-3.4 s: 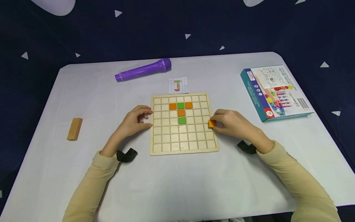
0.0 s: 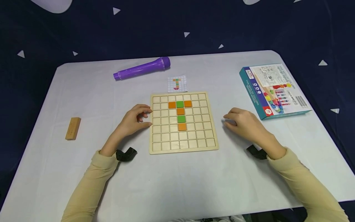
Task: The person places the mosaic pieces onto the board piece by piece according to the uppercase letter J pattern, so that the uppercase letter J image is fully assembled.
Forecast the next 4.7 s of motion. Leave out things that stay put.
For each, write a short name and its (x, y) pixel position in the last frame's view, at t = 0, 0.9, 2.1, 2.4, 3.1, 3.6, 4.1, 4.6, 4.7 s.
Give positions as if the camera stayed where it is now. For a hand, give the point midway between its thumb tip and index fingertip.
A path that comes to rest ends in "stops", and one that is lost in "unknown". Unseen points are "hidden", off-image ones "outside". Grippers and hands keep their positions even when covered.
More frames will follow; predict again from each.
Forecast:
red quarter-circle tile: hidden (238, 122) (224, 120) (218, 120) (198, 123) (185, 130) (178, 135) (174, 135) (174, 135)
right hand: (225, 121) (241, 126) (226, 122) (220, 122) (199, 125) (187, 131) (181, 136) (178, 138) (178, 138)

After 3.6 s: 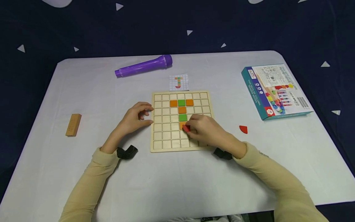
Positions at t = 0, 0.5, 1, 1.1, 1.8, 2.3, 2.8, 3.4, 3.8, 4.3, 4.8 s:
red quarter-circle tile: (186, 128) (179, 133) (175, 134) stops
red quarter-circle tile: (243, 129) (243, 129) (243, 129) (243, 129) (243, 129) (243, 129) (243, 129) (244, 128) (244, 128) (241, 128) (233, 129)
right hand: (188, 130) (183, 135) (180, 137) (179, 137) (181, 137) (189, 133) (211, 129) (241, 129) (247, 131) (241, 130) (232, 130)

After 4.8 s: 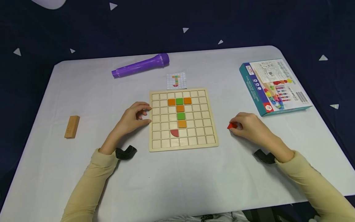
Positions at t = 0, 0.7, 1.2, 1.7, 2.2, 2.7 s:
red quarter-circle tile: (232, 126) (212, 126) (195, 129) (184, 133) (181, 133) hidden
right hand: (231, 127) (211, 127) (195, 130) (186, 133) (183, 134) unknown

